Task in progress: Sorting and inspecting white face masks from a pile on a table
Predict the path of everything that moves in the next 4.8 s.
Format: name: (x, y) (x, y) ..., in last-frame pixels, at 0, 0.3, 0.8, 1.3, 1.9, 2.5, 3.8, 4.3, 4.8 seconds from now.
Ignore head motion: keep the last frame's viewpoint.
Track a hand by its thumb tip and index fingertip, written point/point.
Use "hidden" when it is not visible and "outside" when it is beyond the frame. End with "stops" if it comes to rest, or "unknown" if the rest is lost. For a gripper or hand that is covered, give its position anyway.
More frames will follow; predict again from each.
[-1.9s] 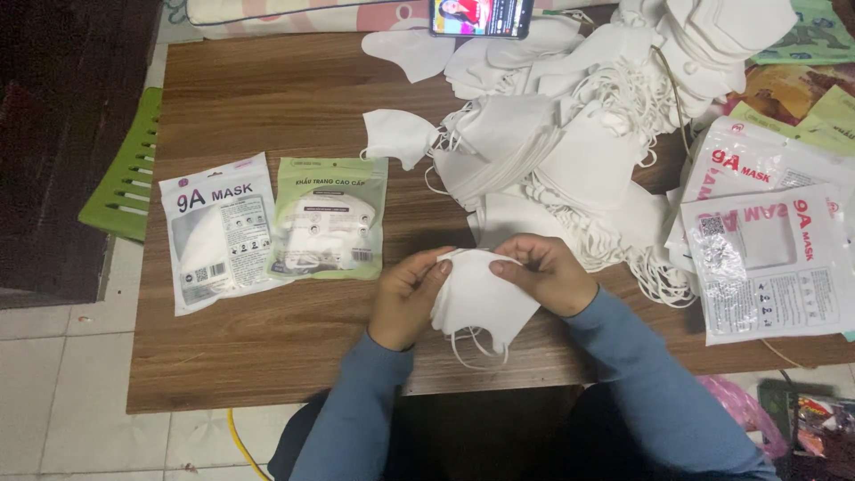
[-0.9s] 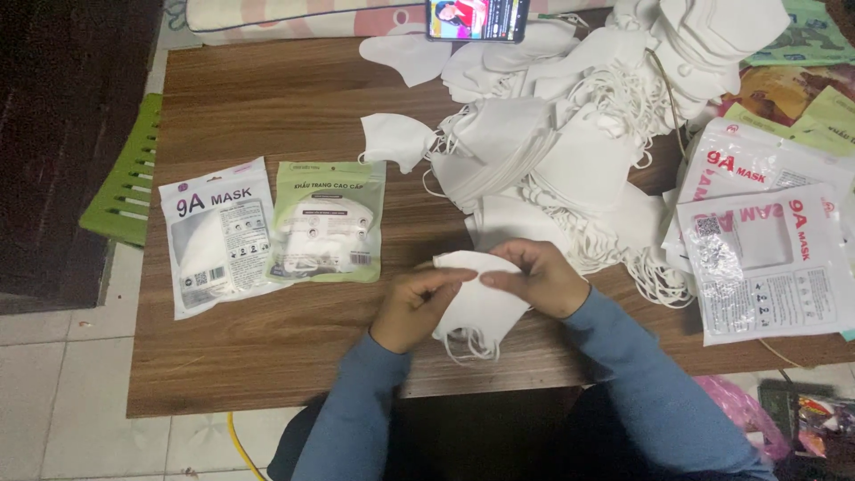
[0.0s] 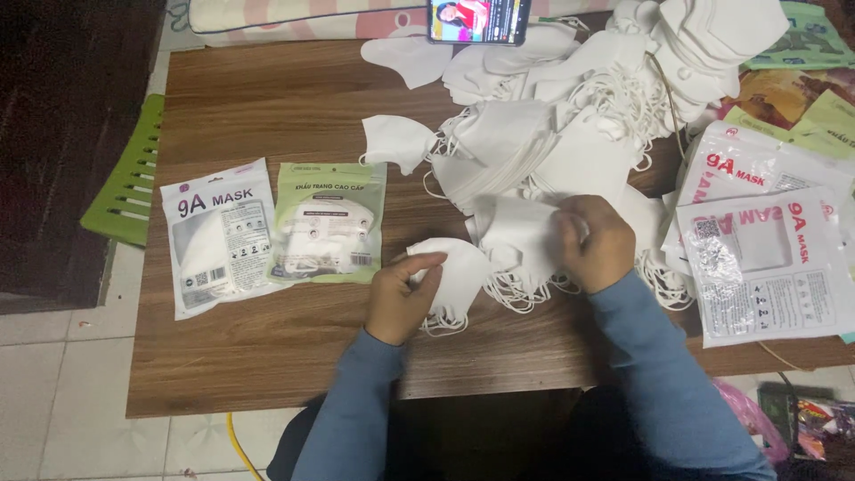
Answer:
stack of white face masks: (449, 278) (442, 271) (463, 289) (464, 285) (459, 281) (455, 285) (445, 274) (445, 274) (438, 269)
white face mask: (524, 238) (518, 268) (487, 297) hidden hidden hidden hidden hidden hidden
white face mask: hidden hidden hidden (516, 240) (520, 242) (495, 288) hidden hidden hidden
left hand: (438, 269)/(445, 260) (436, 259)/(442, 255) (457, 274)/(459, 271) (444, 267)/(446, 268) (440, 262)/(443, 264) (449, 264)/(455, 265) (429, 259)/(436, 257) (426, 258)/(433, 256) (420, 257)/(424, 255)
right hand: (561, 211)/(562, 205) (543, 235)/(539, 229) (499, 271)/(493, 261) (537, 239)/(546, 213) (541, 226)/(546, 212) (507, 261)/(508, 251) (528, 243)/(531, 227) (531, 241)/(530, 220) (545, 225)/(547, 216)

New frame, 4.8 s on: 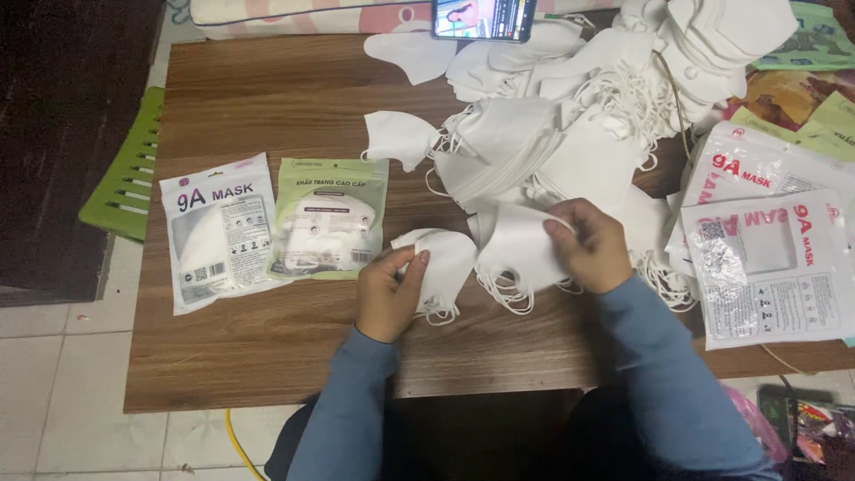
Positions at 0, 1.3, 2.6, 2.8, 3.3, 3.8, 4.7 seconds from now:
stack of white face masks: (440, 267) (445, 275) (446, 283) (456, 286) (466, 283) (444, 271) (446, 271)
white face mask: hidden (509, 245) (490, 283) (488, 290) hidden hidden hidden
left hand: (422, 255)/(426, 253) (433, 260)/(433, 258) (446, 264)/(448, 263) (451, 268)/(456, 265) (445, 266)/(450, 264) (425, 256)/(431, 254) (424, 258)/(428, 258)
right hand: (548, 225)/(550, 216) (514, 240)/(523, 232) (503, 262)/(505, 254) (496, 267)/(497, 261) (490, 259)/(493, 244) (521, 246)/(529, 217) (571, 225)/(581, 206)

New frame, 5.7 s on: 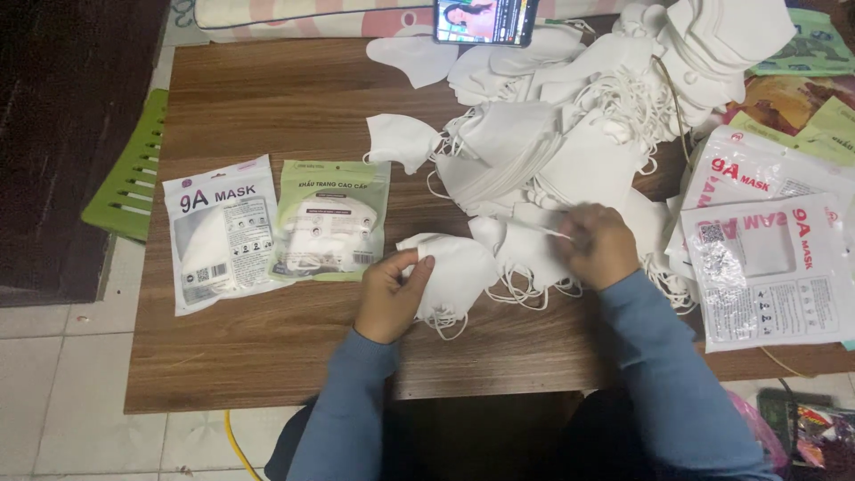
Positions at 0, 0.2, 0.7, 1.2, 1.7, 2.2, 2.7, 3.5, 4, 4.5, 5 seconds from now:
stack of white face masks: (449, 274) (445, 272) (456, 287) (463, 289) (467, 283) (467, 281) (454, 280) (473, 293) (389, 239) (407, 246) (424, 254)
white face mask: (537, 246) (540, 247) (496, 290) (493, 292) hidden hidden hidden hidden hidden hidden hidden
white face mask: hidden hidden hidden hidden hidden (534, 255) (537, 274) (493, 296) hidden hidden hidden
left hand: (433, 260)/(439, 258) (426, 258)/(429, 257) (455, 267)/(456, 264) (463, 274)/(462, 265) (448, 266)/(448, 262) (445, 264)/(448, 263) (446, 262)/(446, 259) (462, 274)/(459, 270) (348, 231)/(348, 230) (377, 233)/(376, 233) (394, 244)/(394, 242)
right hand: (552, 236)/(562, 229) (564, 232)/(572, 221) (504, 269)/(508, 257) (496, 268)/(502, 261) (508, 250)/(517, 237) (545, 239)/(555, 230) (546, 239)/(550, 230) (498, 265)/(500, 255) (492, 296)/(479, 263) (499, 271)/(502, 241) (510, 270)/(510, 255)

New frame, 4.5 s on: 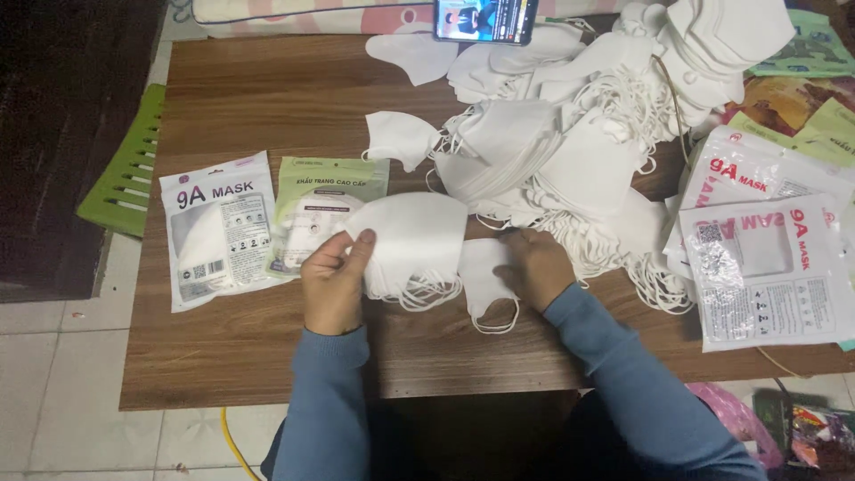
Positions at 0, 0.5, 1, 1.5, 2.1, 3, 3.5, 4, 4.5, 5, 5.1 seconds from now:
stack of white face masks: (406, 243) (423, 251) (440, 267) (472, 276) (468, 276) (482, 271) (394, 231) (419, 242) (422, 250) stops
white face mask: (489, 273) (496, 274) (507, 263) (483, 271) hidden hidden hidden hidden hidden hidden hidden
small bunch of white face masks: hidden hidden hidden hidden hidden (566, 235) (453, 267) (489, 260) (489, 265) (489, 277) (500, 257)
left hand: (376, 230)/(375, 229) (393, 241)/(393, 239) (439, 253)/(439, 250) (446, 257)/(447, 255) (449, 259)/(448, 258) (476, 258)/(471, 250) (350, 233)/(340, 202) (401, 242)/(395, 220) (406, 246)/(404, 227) stops
right hand: (498, 269)/(501, 239) (509, 268)/(509, 253) (520, 258)/(525, 225) (489, 271)/(505, 239) (514, 242)/(528, 222) (555, 220)/(568, 194) (455, 303)/(453, 278) (487, 285)/(498, 224) (486, 293)/(499, 237) (488, 283)/(496, 254) (501, 261)/(512, 235)

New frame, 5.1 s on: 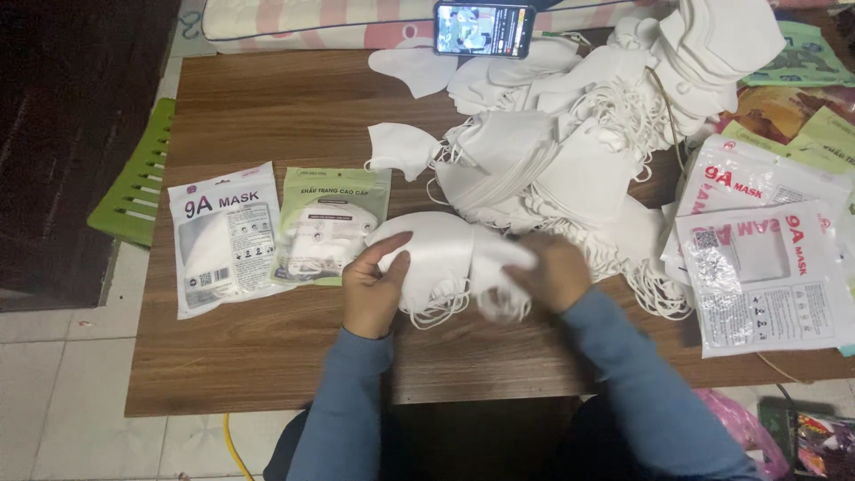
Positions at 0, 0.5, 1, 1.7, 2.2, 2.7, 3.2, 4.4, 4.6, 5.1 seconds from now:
stack of white face masks: (423, 258) (444, 269) (446, 273) (446, 273) (441, 272) (468, 287) (466, 285) (467, 289) (476, 294) (468, 281)
small bunch of white face masks: (500, 265) (536, 241) stops
white face mask: hidden hidden hidden (533, 234) (520, 266) (485, 298) hidden hidden hidden hidden
white face mask: hidden hidden hidden hidden hidden hidden (528, 236) (495, 296) (488, 303) hidden
left hand: (407, 254)/(407, 235) (428, 262)/(431, 244) (433, 262)/(437, 249) (434, 264)/(440, 251) (436, 259)/(437, 248) (459, 270)/(459, 266) (445, 263)/(448, 266) (451, 259)/(452, 266) (458, 266)/(463, 272) (438, 260)/(442, 263)
right hand: (502, 270)/(512, 244) (562, 225)/(573, 211) (557, 243)/(568, 217) (560, 235)/(566, 227) (540, 245)/(545, 235) (493, 273)/(498, 264) (541, 240)/(559, 217) (502, 275)/(504, 267) (488, 282)/(490, 275) (546, 234)/(562, 210)

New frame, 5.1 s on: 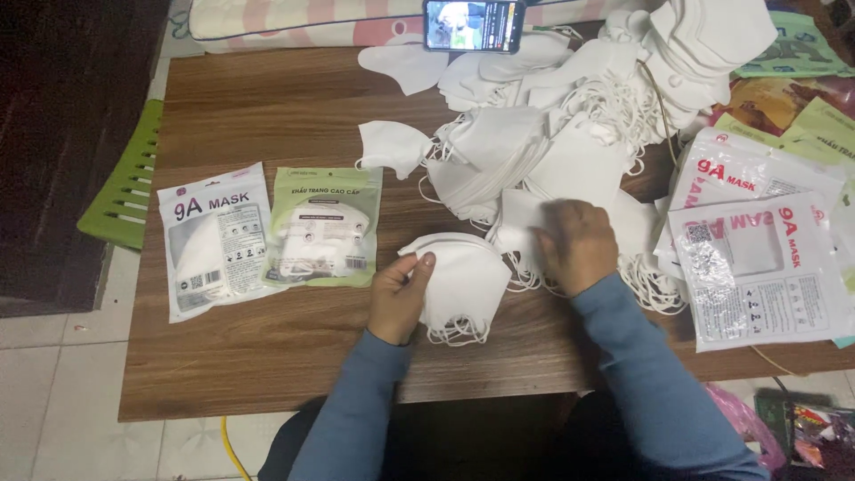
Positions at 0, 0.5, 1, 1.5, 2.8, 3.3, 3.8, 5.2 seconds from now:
white face mask: hidden hidden hidden (526, 233) (533, 243) (548, 243) (554, 241) (486, 305)
left hand: (429, 259)/(434, 262) (430, 258)/(431, 263) (435, 258)/(438, 263) (430, 254)/(433, 257) (442, 250)/(428, 244) (440, 259)/(436, 257) (438, 259)/(439, 261) (455, 262)/(444, 258)
right hand: (537, 230)/(553, 206) (553, 218)/(554, 219) (545, 221)/(548, 224) (549, 232)/(551, 221) (557, 228)/(553, 213) (573, 225)/(582, 214) (581, 220)/(588, 218) (504, 279)/(502, 274)

